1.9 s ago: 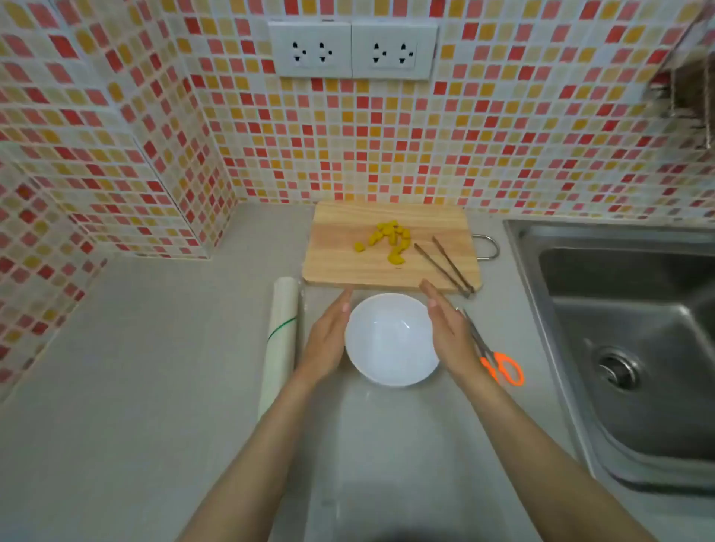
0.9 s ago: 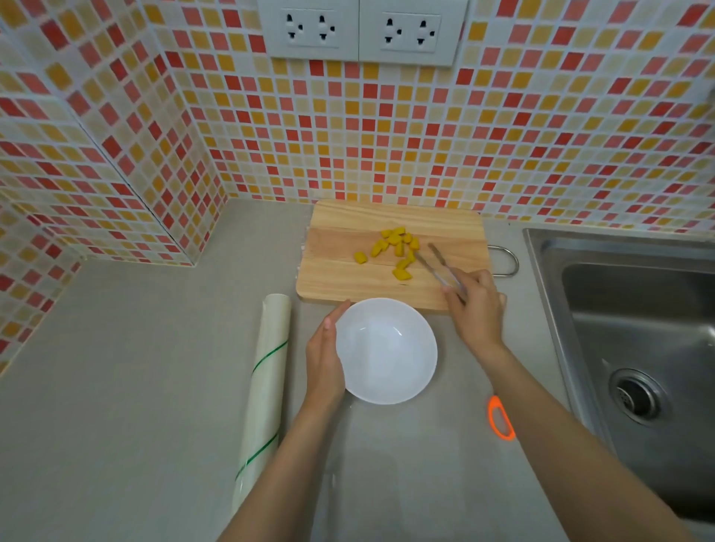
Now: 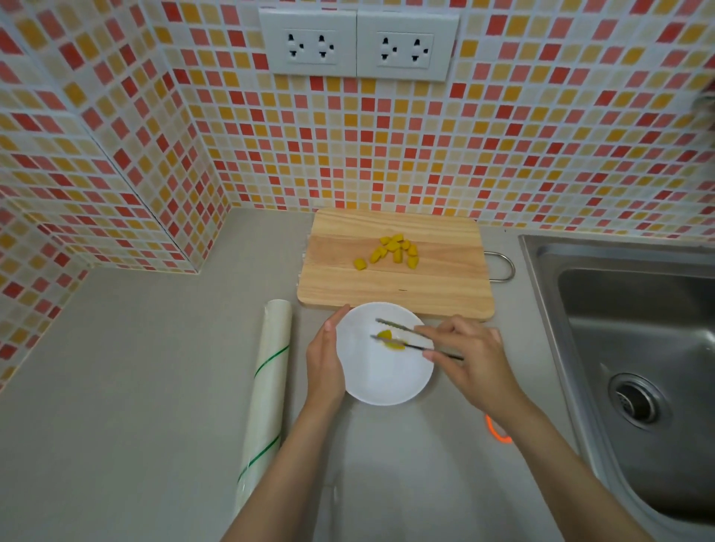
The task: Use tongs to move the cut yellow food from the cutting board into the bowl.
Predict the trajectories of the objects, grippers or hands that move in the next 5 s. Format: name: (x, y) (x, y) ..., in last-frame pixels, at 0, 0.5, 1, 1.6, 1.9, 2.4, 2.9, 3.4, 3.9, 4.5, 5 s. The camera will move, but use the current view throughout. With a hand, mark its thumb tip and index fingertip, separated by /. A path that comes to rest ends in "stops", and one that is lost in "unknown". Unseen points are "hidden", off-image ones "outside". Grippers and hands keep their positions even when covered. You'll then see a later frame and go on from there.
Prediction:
metal tongs: (418, 340) (418, 262) (419, 263) (439, 311) (431, 275) (429, 267) (424, 335) (431, 308) (424, 322) (406, 268) (395, 260)
yellow food pieces: (390, 340) (383, 360) (383, 360) (383, 360) (383, 360) (383, 360) (383, 360) (383, 360) (383, 360) hidden hidden
yellow food piece: hidden (396, 252) (398, 250) (362, 365) stops
yellow food piece: hidden hidden (399, 259) (399, 259) (399, 259) (408, 254) (389, 356) stops
yellow food piece: hidden hidden hidden (412, 262) (412, 262) (418, 258) (413, 301) (414, 301) (400, 313) (374, 355) hidden
right hand: (425, 349)/(416, 325) (418, 274)/(421, 258) (423, 269)/(419, 264) (443, 327)/(437, 301) (432, 285)/(434, 266) (437, 274)/(432, 261) (431, 351)/(429, 322) (438, 318)/(436, 302) (431, 330)/(423, 312) (409, 280)/(412, 259) (399, 265)/(397, 256)

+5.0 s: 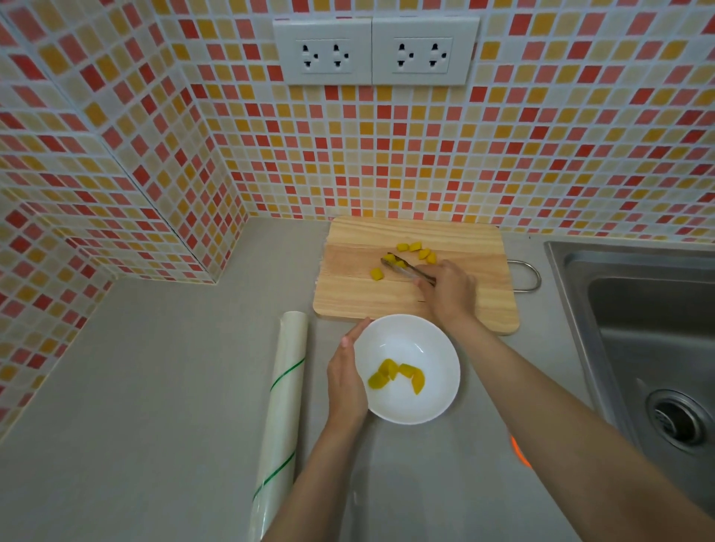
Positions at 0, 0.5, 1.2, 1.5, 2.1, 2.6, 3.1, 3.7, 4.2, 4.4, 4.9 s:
metal tongs: (412, 270) (437, 359) (454, 263) (443, 264) (447, 343) (447, 292) (428, 254) (452, 316) (459, 318) (428, 292) (404, 280)
yellow food pieces: (394, 260) (407, 346) (404, 389) (404, 389) (404, 389) (404, 389) hidden hidden hidden hidden hidden
yellow food pieces: (428, 256) (428, 256) (428, 256) (432, 257) (422, 329) (399, 370) hidden hidden hidden hidden hidden
yellow food pieces: (409, 247) (409, 247) (409, 247) (409, 247) (409, 247) (409, 247) (407, 247) (421, 298) (419, 359) (419, 359) hidden
right hand: (417, 275)/(414, 266) (444, 373)/(439, 350) (455, 275)/(459, 266) (447, 269)/(449, 270) (449, 353)/(445, 333) (450, 305)/(453, 280) (431, 256)/(432, 251) (456, 327)/(452, 308) (462, 336)/(466, 307) (430, 302)/(432, 282) (410, 282)/(403, 277)

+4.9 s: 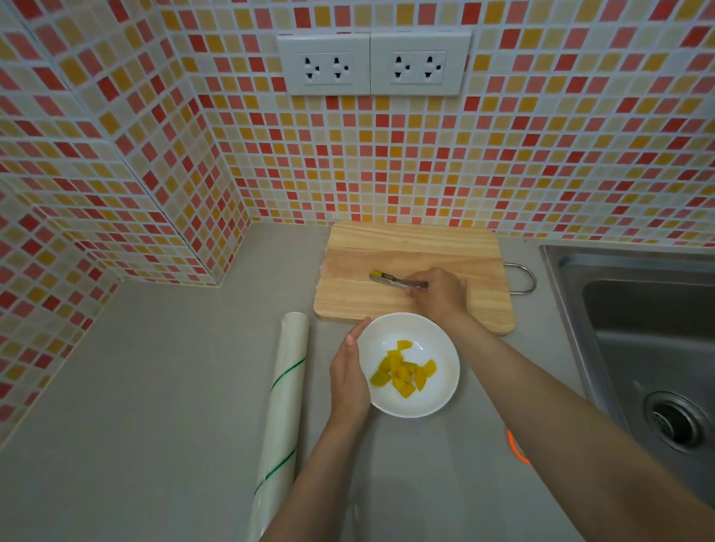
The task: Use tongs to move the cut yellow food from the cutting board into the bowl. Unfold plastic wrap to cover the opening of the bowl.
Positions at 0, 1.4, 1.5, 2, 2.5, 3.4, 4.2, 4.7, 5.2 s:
metal tongs: (402, 282) (466, 290) (465, 289) (464, 287) (480, 304) stops
plastic wrap roll: (281, 417) (281, 417) (281, 417) (281, 417) (281, 432) (325, 394) (357, 385) stops
clear plastic wrap sheet: hidden hidden hidden hidden hidden hidden (396, 422) (396, 420) (399, 398)
left hand: (349, 336)/(372, 322) (348, 335)/(370, 320) (348, 334)/(371, 320) (344, 325)/(364, 312) (239, 383)/(247, 365) (326, 380)/(301, 327) (371, 368)/(382, 355) (365, 369)/(382, 362) (375, 379)/(381, 351)
right hand: (408, 284)/(402, 280) (468, 302)/(474, 291) (466, 301)/(474, 288) (459, 293)/(480, 262) (278, 409)/(291, 383) (343, 351)/(339, 357) (429, 309)/(423, 324) (404, 295)/(392, 318) (427, 294)/(417, 304)

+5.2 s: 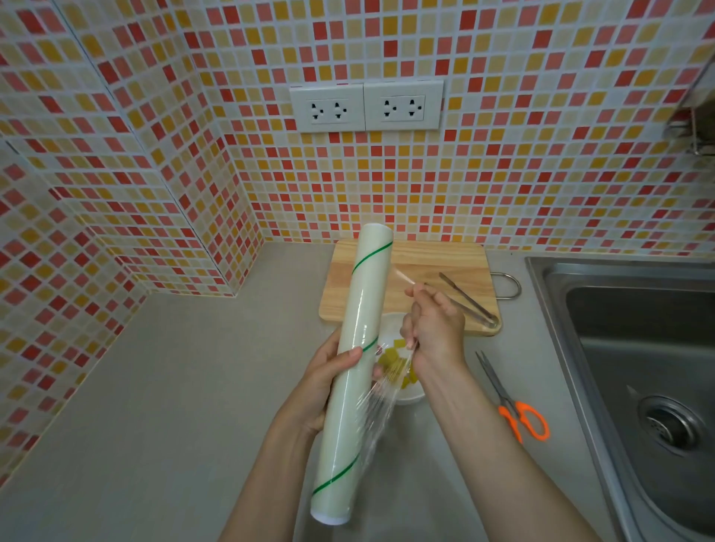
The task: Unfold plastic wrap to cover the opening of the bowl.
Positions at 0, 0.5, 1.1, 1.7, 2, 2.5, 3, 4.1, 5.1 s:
plastic wrap roll: (354, 369) (340, 377) (350, 369) (350, 376) (337, 369) (330, 357) (337, 332) (341, 328) (347, 326)
clear plastic wrap sheet: (389, 374) (372, 385) (394, 363) (415, 383) (406, 376) (399, 367) stops
left hand: (368, 355)/(374, 335) (353, 375)/(365, 350) (360, 347)/(361, 321) (370, 344)/(369, 339) (355, 329)/(358, 325) (343, 313)/(332, 320) (345, 327)/(325, 331) (351, 329)/(326, 329) (356, 328)/(330, 329)
right hand: (413, 288)/(403, 295) (378, 277)/(376, 291) (443, 267)/(432, 280) (479, 284)/(476, 294) (472, 288)/(468, 295) (471, 300)/(467, 310) (447, 320)/(448, 323) (454, 328)/(455, 313) (451, 318)/(463, 302)

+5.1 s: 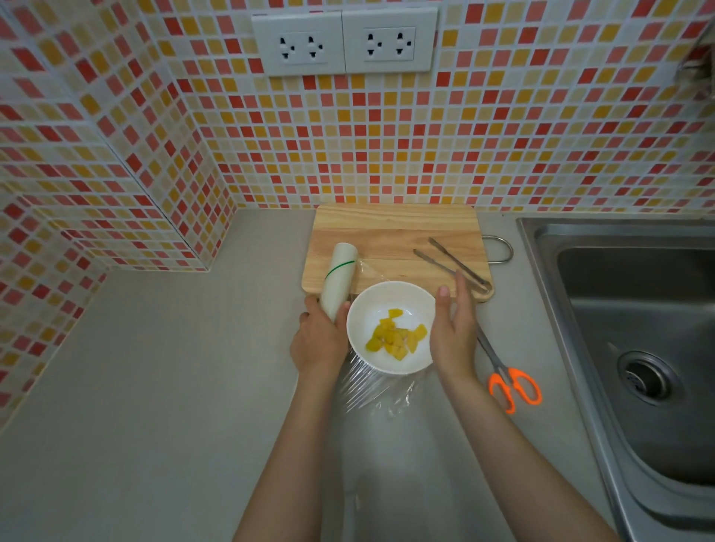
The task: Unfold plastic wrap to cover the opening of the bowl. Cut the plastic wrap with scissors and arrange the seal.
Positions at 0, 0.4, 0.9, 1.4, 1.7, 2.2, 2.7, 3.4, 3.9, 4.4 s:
plastic wrap roll: (333, 300) (318, 343) (305, 349) (305, 350) (302, 350) (303, 351) (301, 350) (300, 351) (295, 352) (287, 354)
orange-handled scissors: (503, 370) (503, 370) (503, 370) (503, 370) (509, 384) (432, 497) (319, 480) (303, 449) (279, 432) (272, 401)
clear plastic wrap sheet: (391, 344) (380, 345) (373, 346) (379, 356) (376, 367) (322, 378) stops
left hand: (343, 301)/(316, 303) (325, 311)/(313, 278) (303, 315)/(300, 285) (305, 317)/(304, 287) (302, 317)/(300, 287) (297, 319)/(294, 292) (295, 319)/(292, 293) (293, 321)/(290, 294) (286, 321)/(285, 295) (280, 323)/(275, 294)
right hand: (445, 288)/(457, 270) (428, 295)/(419, 281) (424, 293)/(414, 280) (452, 309)/(448, 298) (508, 393)/(514, 380) (440, 507)/(432, 479) (315, 470)/(336, 461) (301, 426)/(330, 431) (283, 394)/(307, 410) (283, 358)/(304, 386)

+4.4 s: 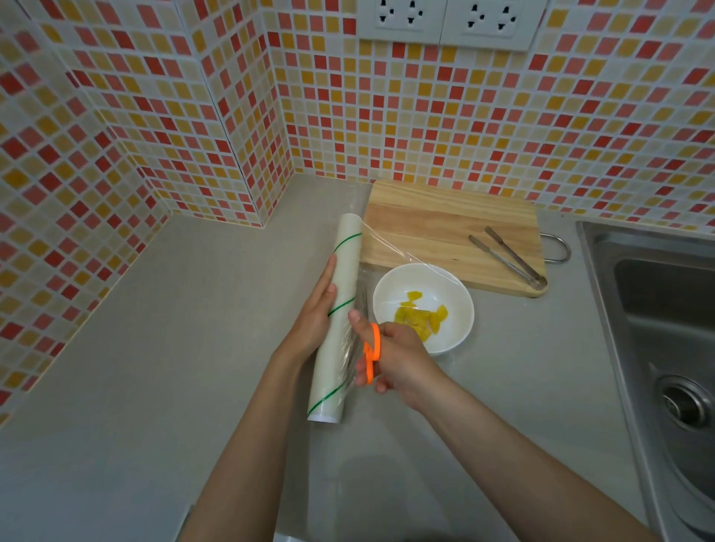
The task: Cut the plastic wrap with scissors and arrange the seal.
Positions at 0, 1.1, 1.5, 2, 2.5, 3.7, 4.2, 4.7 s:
white bowl: (423, 308) (423, 308) (423, 308) (423, 308) (423, 308) (423, 308) (440, 310) (434, 315)
plastic wrap roll: (338, 315) (326, 317) (319, 316) (308, 322) (301, 328) (311, 317) stops
orange-handled scissors: (371, 335) (365, 266) (361, 250) (356, 239) (372, 198) (544, 346) (586, 328) (586, 328)
clear plastic wrap sheet: (416, 307) (416, 307) (416, 307) (416, 307) (416, 307) (416, 307) (464, 299) (447, 307)
left hand: (337, 284)/(333, 256) (323, 284)/(321, 255) (318, 284)/(317, 253) (306, 287)/(308, 256) (296, 306)/(301, 263) (392, 252)/(383, 243) (391, 263)/(392, 269) (393, 273)/(388, 263)
right hand: (346, 313)/(359, 345) (353, 236)/(354, 281) (355, 223)/(354, 265) (349, 214)/(352, 251) (362, 197)/(356, 225) (539, 397)/(544, 373) (466, 244)/(468, 270) (465, 272)/(466, 281)

